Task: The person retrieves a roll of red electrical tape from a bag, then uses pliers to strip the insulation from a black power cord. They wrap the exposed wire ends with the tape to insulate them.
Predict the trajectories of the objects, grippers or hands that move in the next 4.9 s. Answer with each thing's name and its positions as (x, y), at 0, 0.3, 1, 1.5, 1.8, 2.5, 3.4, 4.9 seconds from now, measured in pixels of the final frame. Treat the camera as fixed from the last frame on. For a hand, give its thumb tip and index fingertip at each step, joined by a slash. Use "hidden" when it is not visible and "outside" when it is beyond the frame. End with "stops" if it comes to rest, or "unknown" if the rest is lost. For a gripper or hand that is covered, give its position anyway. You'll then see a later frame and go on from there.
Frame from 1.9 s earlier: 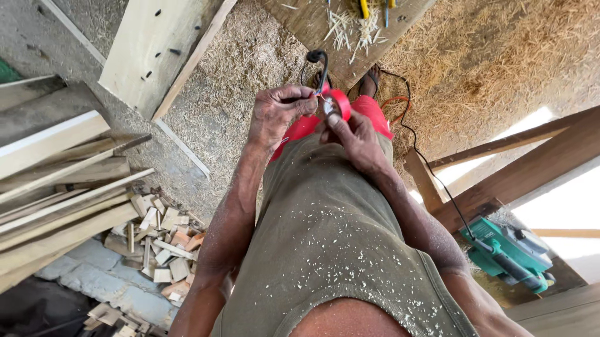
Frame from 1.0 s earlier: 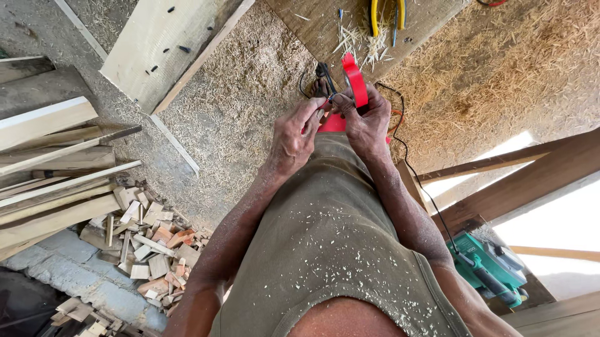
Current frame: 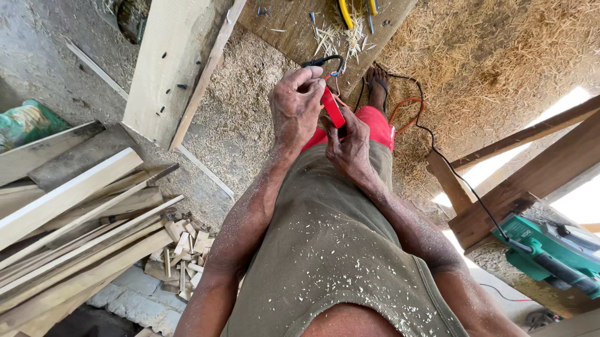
roll of red electrical tape: (332, 107) (335, 101) (343, 105) (343, 90) (320, 90) (283, 85) (303, 101) (279, 75)
black power cord with plug and orange section: (337, 66) (331, 78) (329, 88) (324, 99) (319, 122) (296, 102) (292, 99) (300, 109)
left hand: (321, 82)/(318, 72) (324, 86)/(319, 73) (327, 95)/(333, 92) (323, 112)/(328, 108) (313, 120)/(316, 124) (278, 107)/(280, 118) (286, 91)/(287, 99) (294, 106)/(292, 103)
right hand: (332, 123)/(330, 110) (328, 114)/(329, 114) (334, 116)/(335, 115) (354, 87)/(344, 103) (329, 68)/(332, 97) (303, 112)/(305, 97) (305, 111)/(307, 99) (280, 68)/(284, 70)

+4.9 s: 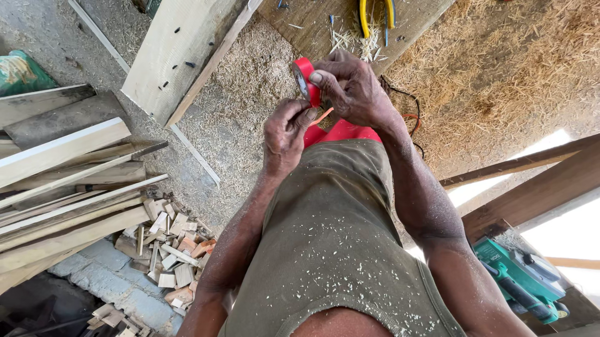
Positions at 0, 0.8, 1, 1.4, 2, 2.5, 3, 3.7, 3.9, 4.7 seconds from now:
roll of red electrical tape: (307, 81) (298, 73) (307, 66) (319, 78) (348, 65) (317, 73) (334, 51) (347, 19) (345, 35) (357, 52)
black power cord with plug and orange section: (319, 116) (311, 97) (316, 93) (324, 91) (354, 80) (308, 95) (320, 85) (339, 25) (340, 18) (336, 32)
left hand: (314, 112)/(312, 109) (296, 92)/(291, 104) (296, 84)/(294, 81) (314, 84)/(315, 72) (332, 73)/(337, 59) (304, 76)/(301, 69) (315, 49)/(322, 46) (336, 34)/(337, 21) (333, 20)/(330, 23) (339, 47)/(342, 46)
right hand: (310, 76)/(311, 77) (307, 95)/(309, 90) (310, 89)/(313, 86) (325, 77)/(323, 76) (347, 80)/(353, 69) (311, 85)/(316, 76) (337, 63)/(334, 59) (344, 22)/(350, 15) (349, 19)/(349, 5) (349, 32)/(338, 21)

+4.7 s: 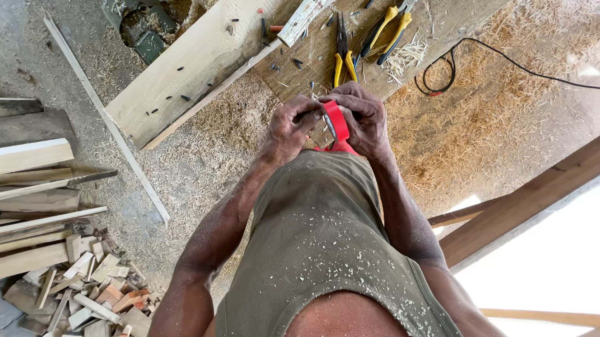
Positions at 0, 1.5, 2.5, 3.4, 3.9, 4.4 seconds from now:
roll of red electrical tape: (335, 121) (299, 85) (311, 102) (320, 125) (309, 102) (309, 118)
black power cord with plug and orange section: (321, 105) (306, 105) (313, 118) (314, 105) (307, 98) (314, 110)
left hand: (321, 115)/(322, 114) (298, 91)/(306, 100) (295, 106)/(288, 87) (310, 117)/(315, 116) (303, 125)/(316, 114) (295, 127)/(312, 120)
right hand: (332, 107)/(325, 98) (314, 94)/(314, 91) (326, 103)/(327, 105) (315, 110)/(316, 107) (311, 91)/(313, 93) (316, 100)/(317, 106)

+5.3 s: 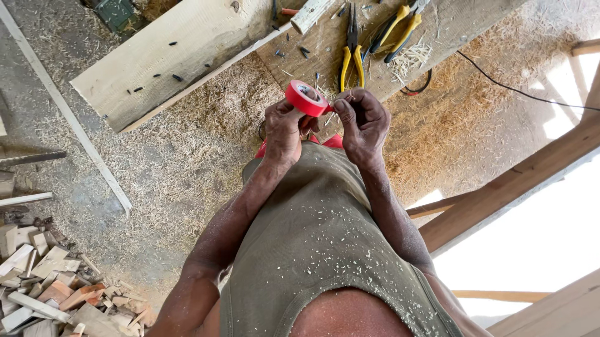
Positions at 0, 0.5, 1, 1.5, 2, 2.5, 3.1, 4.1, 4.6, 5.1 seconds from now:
roll of red electrical tape: (306, 97) (300, 93) (316, 121) (317, 138) (297, 91) (299, 93) (309, 106) (307, 100) (311, 112) (323, 120)
black power cord with plug and orange section: (327, 110) (309, 116) (318, 110) (317, 116) (310, 110) (308, 109) (311, 98) (300, 94) (295, 98) (302, 114)
left hand: (307, 104)/(314, 105) (301, 98)/(306, 107) (318, 117)/(320, 102) (323, 131)/(328, 112) (297, 99)/(304, 102) (291, 93)/(284, 82) (298, 102)/(300, 102) (299, 96)/(295, 93) (294, 93)/(292, 96) (299, 123)/(295, 97)
right hand: (339, 102)/(340, 102) (314, 119)/(320, 106) (319, 111)/(325, 110) (322, 113)/(328, 123) (316, 108)/(318, 106) (316, 101)/(322, 101) (314, 101)/(317, 100) (309, 106)/(313, 94) (317, 107)/(318, 98) (332, 116)/(336, 96)

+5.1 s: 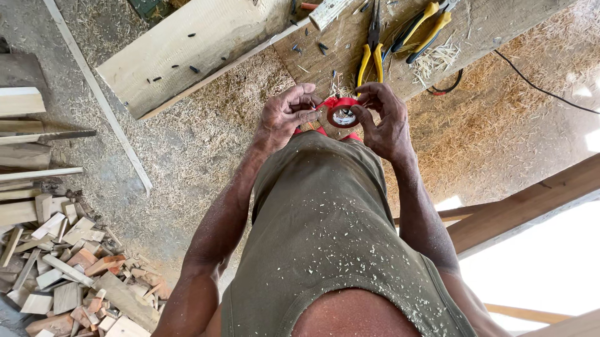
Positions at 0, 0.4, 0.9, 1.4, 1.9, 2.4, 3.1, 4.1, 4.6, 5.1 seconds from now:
roll of red electrical tape: (342, 112) (337, 100) (343, 126) (334, 149) (335, 150) (329, 147) (336, 145) (345, 154) (346, 149) (338, 148)
black power cord with plug and orange section: (321, 105) (342, 118) (349, 122) (340, 137) (339, 134) (335, 134) (334, 130) (335, 134) (337, 133) (344, 139)
left hand: (317, 114)/(315, 87) (333, 131)/(334, 88) (328, 141)/(344, 127) (329, 169)/(337, 151) (334, 169)/(336, 152) (333, 164)/(333, 152) (336, 158)/(337, 144) (338, 143)/(336, 155) (343, 152)/(346, 145) (343, 153)/(345, 153)
right hand: (352, 109)/(357, 88) (351, 105)/(358, 96) (368, 130)/(371, 132) (345, 166)/(346, 166) (345, 168)/(346, 166) (341, 162)/(341, 162) (337, 167)/(337, 157) (334, 170)/(336, 168) stops

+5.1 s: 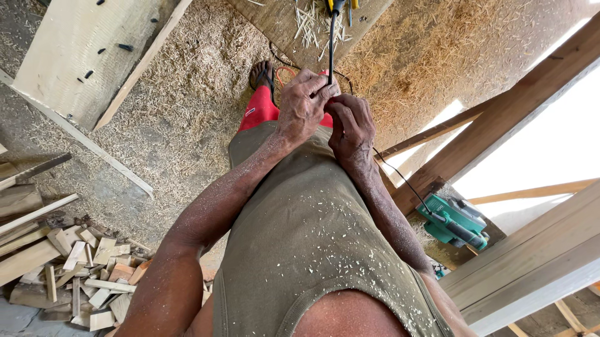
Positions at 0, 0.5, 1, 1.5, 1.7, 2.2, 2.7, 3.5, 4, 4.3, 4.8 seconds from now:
roll of red electrical tape: (327, 81) (332, 84) (334, 82) (332, 89) (346, 92) (333, 92) (340, 90) (342, 61) (351, 59) (349, 59) (344, 59)
black power cord with plug and orange section: (331, 67) (333, 70) (337, 66) (342, 73) (345, 75) (345, 67) (348, 60) (331, 27) (337, 24) stops
left hand: (335, 85)/(336, 85) (330, 95)/(331, 85) (331, 107)/(333, 79) (334, 95)/(327, 52) (340, 86)/(338, 33) (343, 110)/(354, 89) (351, 101)/(363, 87) (354, 66)/(357, 44) (360, 63)/(364, 42) (357, 65)/(362, 40) (353, 62)/(359, 36)
right hand: (330, 110)/(332, 104) (331, 107)/(331, 105) (337, 104)/(335, 100) (341, 108)/(339, 105) (343, 107)/(342, 104) (353, 105)/(353, 104) (364, 97)/(362, 93) (361, 55)/(356, 52) (366, 59)/(361, 51) (364, 57)/(359, 51) (365, 54)/(362, 55)

